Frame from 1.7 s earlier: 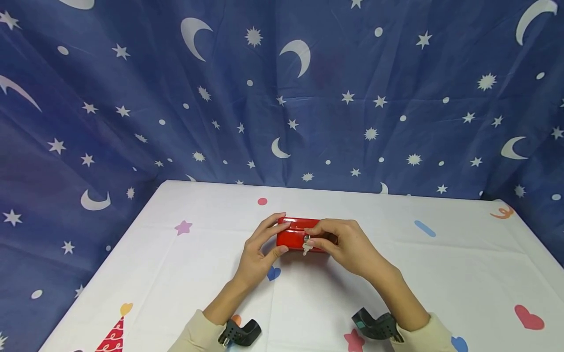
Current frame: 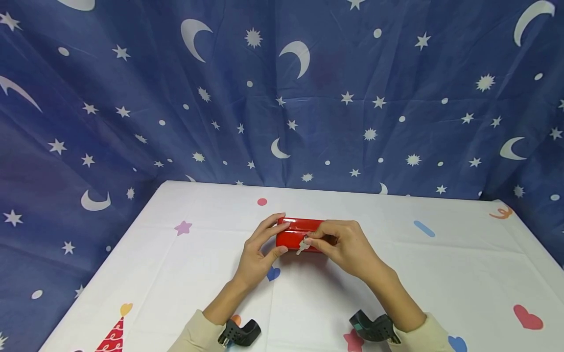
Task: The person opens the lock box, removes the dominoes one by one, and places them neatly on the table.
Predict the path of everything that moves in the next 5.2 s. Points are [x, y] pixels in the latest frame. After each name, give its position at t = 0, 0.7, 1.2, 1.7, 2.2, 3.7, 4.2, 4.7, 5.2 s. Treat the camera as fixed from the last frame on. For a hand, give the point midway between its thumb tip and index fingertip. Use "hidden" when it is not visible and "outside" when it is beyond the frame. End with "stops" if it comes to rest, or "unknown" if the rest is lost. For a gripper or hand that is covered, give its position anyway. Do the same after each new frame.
right hand: [308, 246] [309, 246] [310, 245] [305, 241] [305, 242] [316, 234] [325, 226] [327, 225] [325, 230]

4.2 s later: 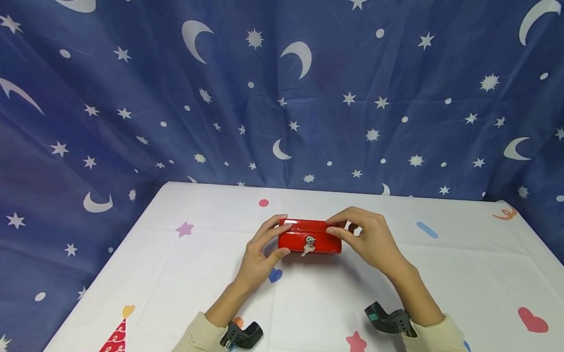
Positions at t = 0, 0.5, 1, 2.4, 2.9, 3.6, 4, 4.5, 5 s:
red metal lock box: [309, 236] [310, 236] [310, 235] [310, 247] [310, 247] [309, 245] stops
small silver keys on a ring: [308, 246] [309, 246] [308, 246] [309, 261] [308, 262] [308, 264] [308, 265] [309, 269] [309, 270]
right hand: [327, 228] [330, 227] [327, 231] [328, 244] [328, 246] [329, 249] stops

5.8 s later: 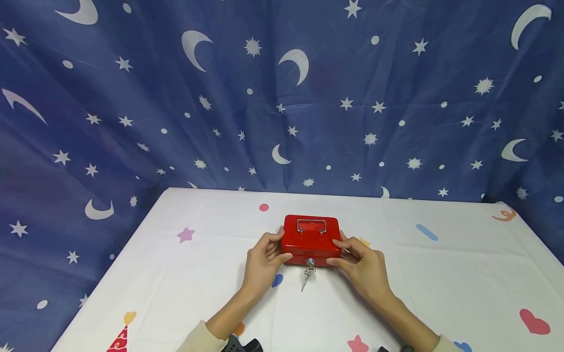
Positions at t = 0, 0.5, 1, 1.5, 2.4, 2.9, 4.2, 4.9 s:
right hand: [330, 253] [330, 251] [330, 247] [330, 247] [336, 248] [313, 266] stops

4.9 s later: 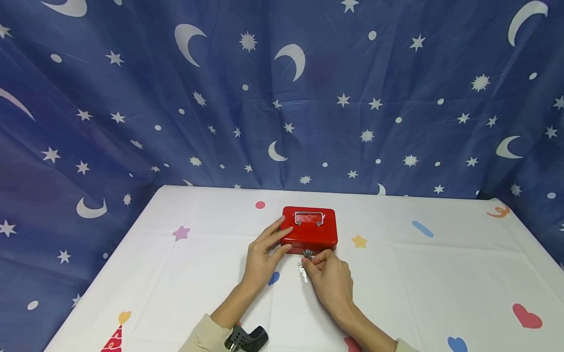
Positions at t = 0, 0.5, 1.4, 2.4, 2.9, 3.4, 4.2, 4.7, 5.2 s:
left hand: [290, 237] [289, 237] [286, 234] [284, 231] [284, 224] [282, 216] [275, 218] [276, 216] [279, 214]
right hand: [307, 263] [308, 263] [329, 249] [328, 245] [331, 235] [333, 224] [335, 218] [340, 214] [340, 213]

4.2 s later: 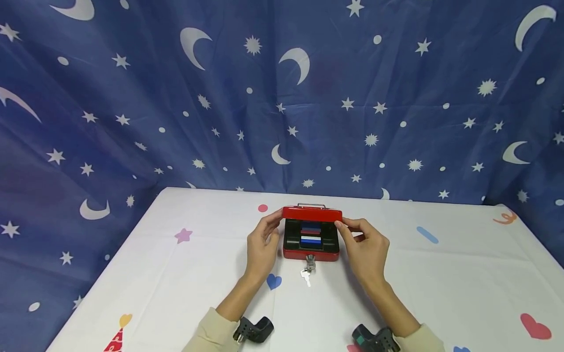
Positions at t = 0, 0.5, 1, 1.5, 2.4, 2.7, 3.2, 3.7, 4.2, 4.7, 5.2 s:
left hand: [278, 221] [279, 220] [281, 217] [282, 217] [280, 215] [280, 212] [281, 209] [282, 211] [282, 213] [285, 220] [288, 226]
right hand: [339, 222] [344, 218] [344, 218] [343, 218] [342, 217] [343, 213] [341, 210] [339, 210] stops

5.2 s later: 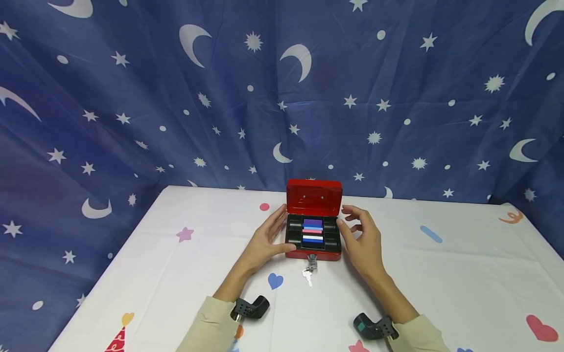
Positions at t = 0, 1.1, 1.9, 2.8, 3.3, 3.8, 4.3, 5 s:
right hand: [340, 214] [318, 224] stops

